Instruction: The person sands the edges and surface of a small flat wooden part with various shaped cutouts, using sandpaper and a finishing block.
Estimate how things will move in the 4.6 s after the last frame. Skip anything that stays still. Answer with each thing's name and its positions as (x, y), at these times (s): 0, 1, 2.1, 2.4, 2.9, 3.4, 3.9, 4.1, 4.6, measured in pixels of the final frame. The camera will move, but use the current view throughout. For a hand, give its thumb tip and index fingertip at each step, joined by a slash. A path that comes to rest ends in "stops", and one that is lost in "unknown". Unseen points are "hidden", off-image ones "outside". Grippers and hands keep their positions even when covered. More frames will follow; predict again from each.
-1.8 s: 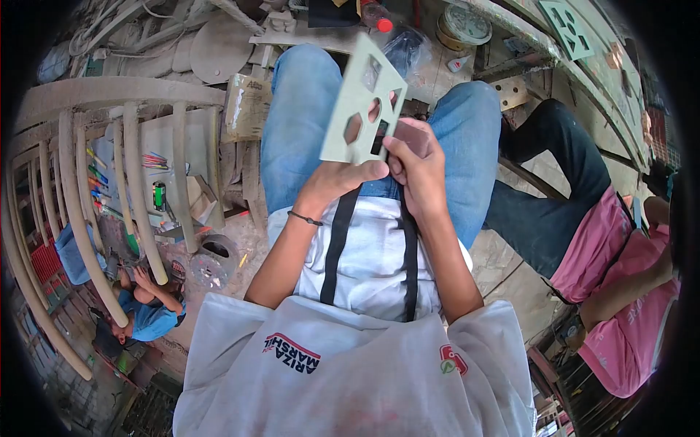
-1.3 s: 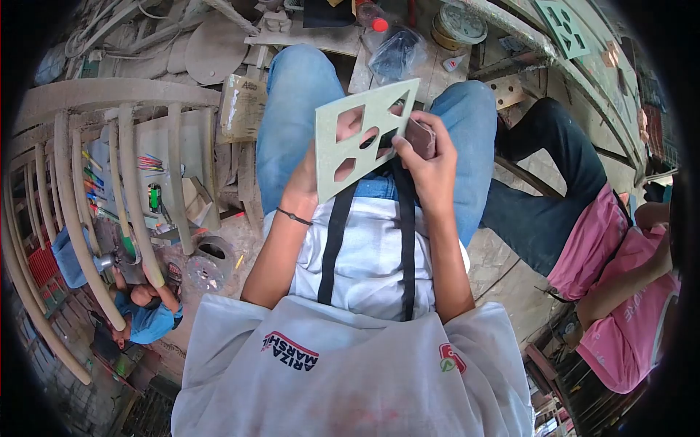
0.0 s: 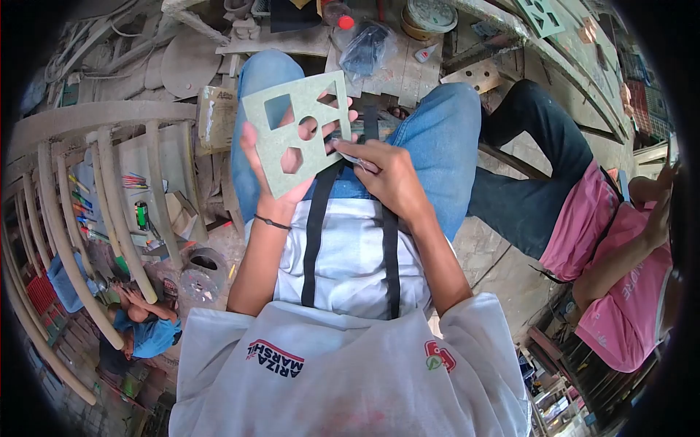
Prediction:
green wooden panel with shaped cutouts: (302, 129) (288, 121) (310, 126) (311, 127) (324, 135) (314, 128) (326, 127) (324, 123) (312, 110)
folded reddish-brown sandpaper: (360, 163) (348, 146) (348, 132) (348, 132) (355, 135) (344, 146) (383, 127) (387, 126) (378, 142)
left hand: (238, 119)/(325, 90) (227, 122)/(297, 83) (291, 134)/(302, 88) (291, 134)/(306, 88) (326, 143)/(325, 91) (302, 133)/(314, 89) (261, 104)/(337, 95) (255, 101)/(331, 88) (257, 138)/(305, 77)
right hand: (358, 165)/(341, 141) (343, 152)/(327, 130) (330, 141)/(322, 137) (331, 140)/(324, 133) (338, 140)/(332, 137) (333, 147)/(327, 144) (369, 129)/(368, 111) (367, 129)/(368, 109) (351, 141)/(352, 128)

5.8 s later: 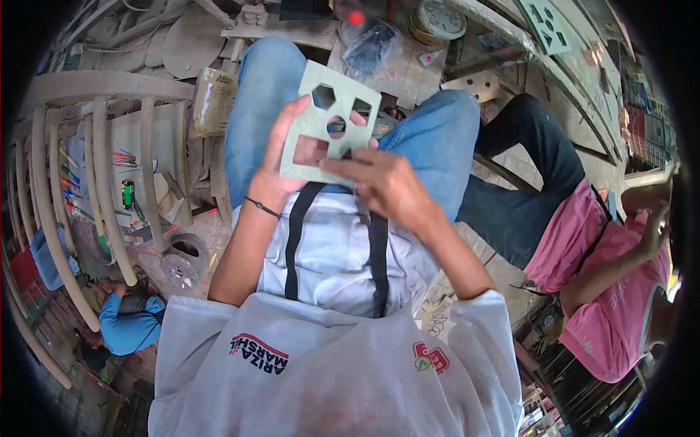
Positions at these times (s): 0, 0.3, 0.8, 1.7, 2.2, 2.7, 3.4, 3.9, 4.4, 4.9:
green wooden panel with shaped cutouts: (331, 126) (340, 123) (330, 113) (339, 127) (318, 102) (348, 105) (303, 97) (294, 75) outside (462, 14)
folded reddish-brown sandpaper: (345, 180) (376, 140) (358, 140) (364, 151) (342, 156) (415, 152) (396, 128) (376, 128) (545, 118) (474, 90)
left hand: (304, 90)/(353, 99) (315, 100)/(359, 99) (329, 116)/(343, 94) (296, 96)/(349, 102) (309, 98)/(323, 82) (312, 97)/(309, 79) (188, 91)/(290, 37) (164, 82)/(304, 0) unknown
right hand: (359, 179)/(332, 157) (362, 147)/(350, 126) (340, 139)/(330, 130) (367, 155)/(342, 132) (324, 178)/(347, 118) (390, 153)/(377, 124) (377, 108)/(367, 118) (361, 119)/(355, 119) (521, 126)/(543, 53) (471, 112)/(474, 31)

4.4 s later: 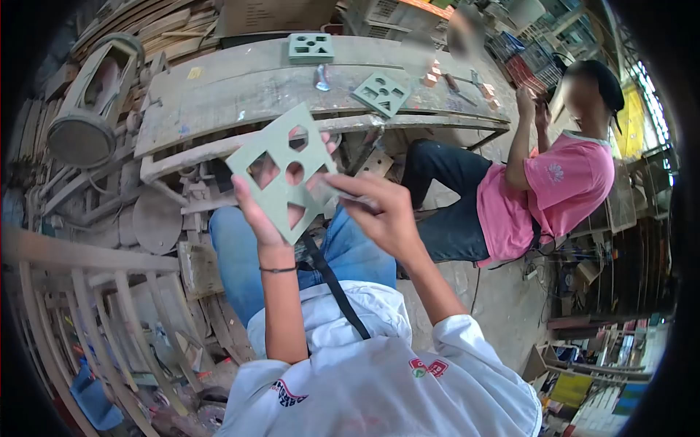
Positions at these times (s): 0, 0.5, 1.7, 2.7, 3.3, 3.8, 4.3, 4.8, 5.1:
green wooden panel with shaped cutouts: (288, 172) (296, 184) (305, 193) (346, 217) (301, 211) (288, 203) (288, 198) (286, 191) (290, 192)
folded reddish-brown sandpaper: (350, 197) (317, 209) (327, 214) (364, 221) (326, 215) (323, 217) (328, 171) (308, 197) (319, 183)
left hand: (223, 176)/(296, 128) (235, 187)/(297, 143) (276, 183)/(307, 156) (303, 172)/(358, 175) (249, 179)/(312, 174) (235, 186)/(299, 164) (250, 212)/(291, 164) (274, 206)/(285, 162) (277, 203)/(291, 163)
right hand: (347, 206)/(329, 175) (323, 217)/(302, 189) (316, 221)/(309, 205) (375, 216)/(349, 211) (338, 210)/(301, 201) (333, 215)/(299, 205) (312, 179)/(305, 178) (313, 200)/(288, 168) (313, 188)/(296, 174)

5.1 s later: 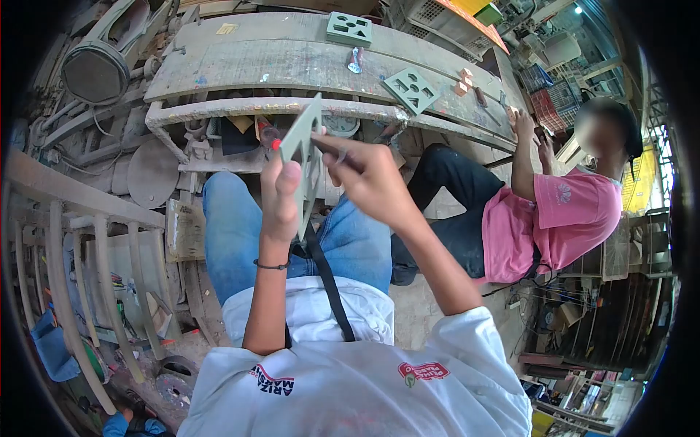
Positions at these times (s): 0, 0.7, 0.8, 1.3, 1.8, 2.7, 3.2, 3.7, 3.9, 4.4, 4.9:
green wooden panel with shaped cutouts: (307, 156) (288, 177) (294, 180) (304, 192) (312, 187) (310, 177) (303, 167) (301, 164) (299, 162) (301, 168) (310, 167)
folded reddish-brown sandpaper: (341, 154) (341, 182) (351, 183) (369, 180) (370, 180) (334, 176) (322, 196) (316, 195) (314, 192) (314, 198) (328, 204)
left hand: (292, 161)/(314, 127) (203, 177)/(276, 132) (205, 170)/(282, 133) (239, 140)/(320, 154) (260, 132)/(329, 147) (264, 140)/(321, 144) (259, 144)/(316, 132) (261, 150)/(315, 135) (259, 152)/(308, 130) (266, 157)/(310, 137) (284, 170)/(317, 135)
right hand: (333, 159)/(317, 139) (350, 188)/(309, 144) (360, 186)/(319, 145) (372, 167)/(337, 160) (378, 172)/(344, 166) (335, 180)/(314, 149) (306, 202)/(286, 179) (328, 198)/(295, 168) (328, 197)/(291, 167) (324, 198)/(294, 161) (312, 214)/(298, 186)

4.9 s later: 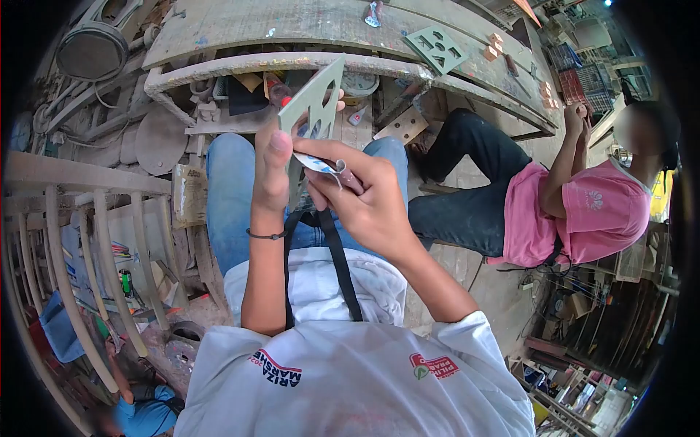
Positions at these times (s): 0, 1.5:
green wooden panel with shaped cutouts: (310, 126) (337, 119)
folded reddish-brown sandpaper: (331, 170) (392, 158)
left hand: (272, 130)/(322, 88) (360, 173)/(345, 85)
right hand: (312, 183)/(296, 148) (384, 139)/(368, 160)

